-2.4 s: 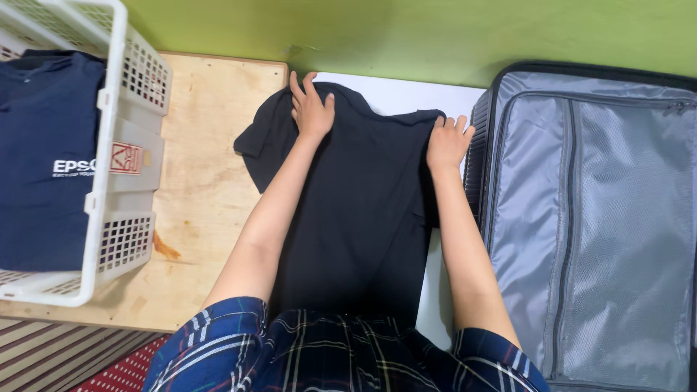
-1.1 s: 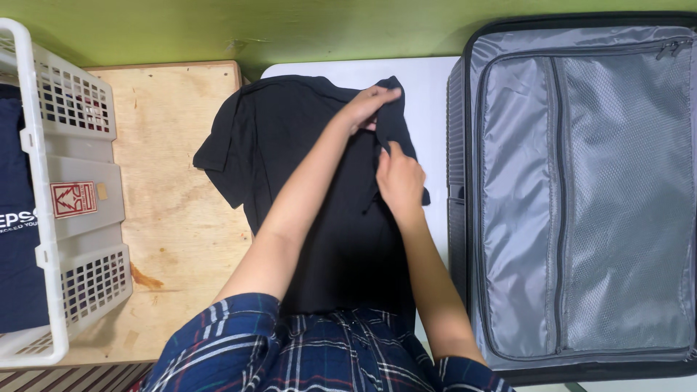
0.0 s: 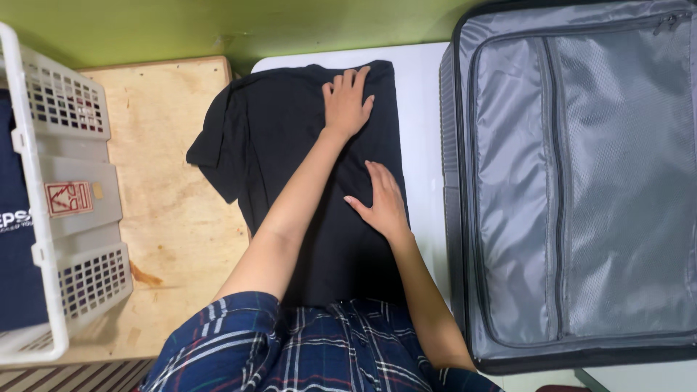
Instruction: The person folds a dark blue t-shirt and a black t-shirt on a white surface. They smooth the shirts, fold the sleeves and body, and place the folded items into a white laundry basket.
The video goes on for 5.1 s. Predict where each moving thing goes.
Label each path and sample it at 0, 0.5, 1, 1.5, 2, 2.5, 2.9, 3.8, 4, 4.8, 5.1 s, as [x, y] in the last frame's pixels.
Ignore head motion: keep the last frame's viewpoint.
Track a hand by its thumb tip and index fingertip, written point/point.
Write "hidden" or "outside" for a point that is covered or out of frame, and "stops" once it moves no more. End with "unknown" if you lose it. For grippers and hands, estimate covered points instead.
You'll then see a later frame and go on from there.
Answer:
black t-shirt: [310, 183] [325, 210] [318, 249] [323, 294] [321, 317] [347, 316] [348, 318] [347, 279] [345, 256] [335, 240] [337, 229]
left hand: [371, 99]/[365, 69] [357, 185]/[332, 153] [316, 210]/[307, 190] [368, 322]/[356, 314] [380, 352]/[371, 347] [390, 376]/[377, 381] outside [322, 261]/[323, 252] [332, 226]/[322, 212] [369, 217]/[372, 211] [401, 256]/[401, 237]
right hand: [347, 197]/[369, 164] [363, 251]/[382, 253] [363, 304]/[370, 303] [387, 367]/[395, 370] outside outside/[445, 391] [435, 391]/[445, 388] [411, 331]/[411, 320] [401, 292]/[401, 280] [409, 198]/[397, 202] [412, 211]/[411, 210]

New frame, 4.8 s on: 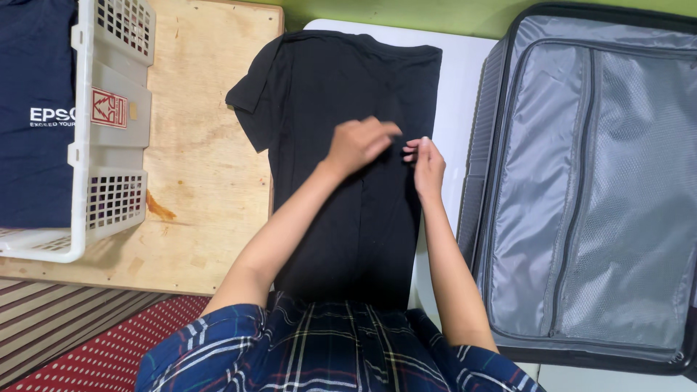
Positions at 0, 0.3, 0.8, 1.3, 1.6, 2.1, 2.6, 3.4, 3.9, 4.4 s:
black t-shirt: [348, 161] [349, 157] [353, 164] [329, 169] [325, 173] [328, 174] [327, 167] [364, 181] [369, 196] [371, 208]
left hand: [388, 139]/[393, 133] [405, 188]/[410, 169] [341, 174]/[348, 173] [278, 145]/[262, 128] [245, 137]/[211, 123] [257, 117]/[248, 114] [317, 130]/[311, 119] [355, 107]/[350, 75] [336, 144]/[338, 123] [344, 185]/[332, 190]
right hand: [423, 140]/[410, 145] [421, 159]/[419, 159] [419, 172]/[432, 158] [353, 170]/[359, 146] [323, 164]/[324, 144] [275, 132]/[276, 129] [354, 82]/[349, 72] [445, 119]/[449, 104] [371, 191]/[344, 168] [347, 221]/[340, 205]

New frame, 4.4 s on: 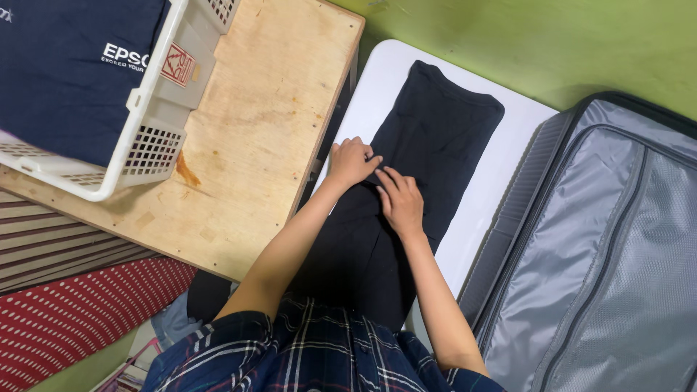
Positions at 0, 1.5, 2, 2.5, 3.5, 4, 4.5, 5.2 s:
black t-shirt: [401, 187] [393, 184] [387, 200] [370, 224] [342, 279] [332, 300] [335, 300] [351, 269]
left hand: [381, 159]/[368, 160] [367, 171]/[355, 168] [343, 205]/[328, 211] [315, 276]/[314, 251] [266, 323]/[270, 313] [256, 356]/[256, 343] outside [278, 323]/[282, 312]
right hand: [377, 190]/[377, 172] [422, 112]/[429, 103] [354, 188]/[368, 158] [337, 266]/[347, 236] [305, 355]/[309, 338] [296, 357]/[299, 343] [313, 355]/[317, 346] [313, 360]/[318, 349]

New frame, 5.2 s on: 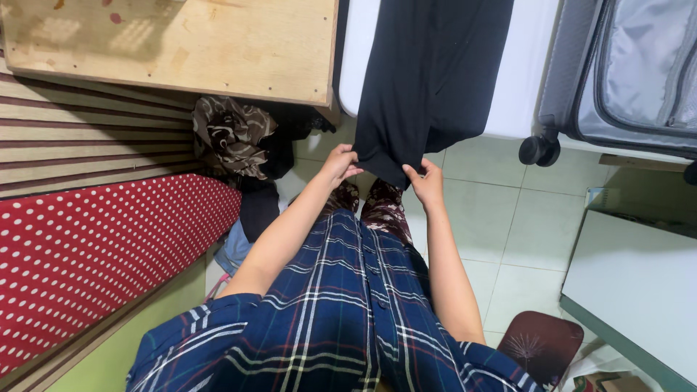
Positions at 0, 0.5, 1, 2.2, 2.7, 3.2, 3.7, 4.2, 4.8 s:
black t-shirt: [430, 60] [431, 59] [429, 63] [430, 88] [442, 87] [474, 73] [553, 10] outside outside
left hand: [356, 158]/[357, 150] [354, 146]/[348, 130] [370, 150]/[369, 141] [370, 179]/[367, 172] [382, 179]/[370, 169] [409, 170]/[406, 169] [474, 51]/[487, 35] outside outside
right hand: [405, 167]/[407, 159] [408, 176]/[404, 160] [410, 145]/[412, 146] [437, 178]/[444, 168] [442, 191]/[459, 184] [489, 185]/[493, 183] [622, 114]/[621, 72] outside outside

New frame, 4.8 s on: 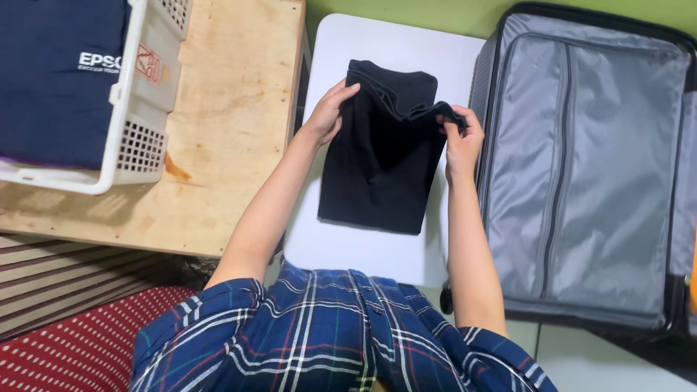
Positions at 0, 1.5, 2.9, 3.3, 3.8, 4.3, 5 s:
black t-shirt: [381, 150] [380, 180] [365, 193] [365, 187] [371, 177] [375, 80] [364, 186]
left hand: [356, 87]/[367, 76] [340, 214]/[322, 195] [355, 187]/[358, 162] [350, 133]/[345, 107] [355, 124]/[347, 108] [352, 48]/[337, 43] [314, 247]/[318, 243]
right hand: [446, 118]/[446, 111] [375, 220]/[387, 198] [377, 181]/[385, 158] [402, 143]/[412, 125] [412, 128]/[421, 125] [439, 78]/[446, 68] [398, 263]/[395, 258]

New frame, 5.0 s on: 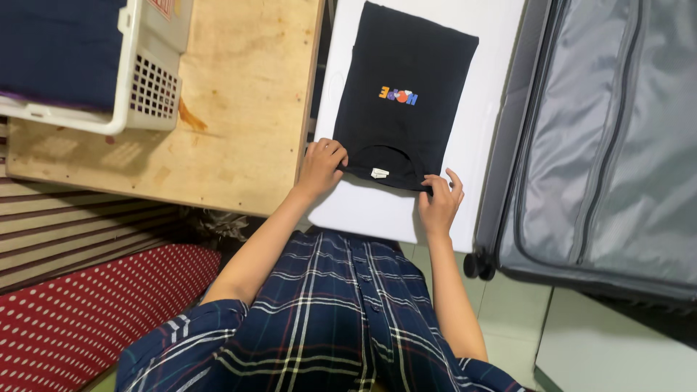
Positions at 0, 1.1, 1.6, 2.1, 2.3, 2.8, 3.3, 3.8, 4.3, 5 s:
black t-shirt: [403, 100] [404, 163] [402, 149] [385, 171] [386, 182] [387, 187] [382, 188] [355, 183] [204, 130] outside
left hand: [337, 168]/[342, 163] [392, 228]/[396, 201] [369, 205]/[391, 193] [345, 184]/[346, 156] [344, 190]/[343, 163] [337, 191]/[327, 180] [328, 181]/[323, 169] [306, 170]/[302, 149] [90, 104]/[73, 62] outside
right hand: [428, 194]/[427, 187] [430, 192]/[417, 171] [417, 168]/[405, 133] [385, 196]/[403, 192] [393, 208]/[398, 206] [426, 200]/[440, 203] [426, 196]/[428, 183] [403, 182]/[406, 154] [275, 117]/[275, 62] outside

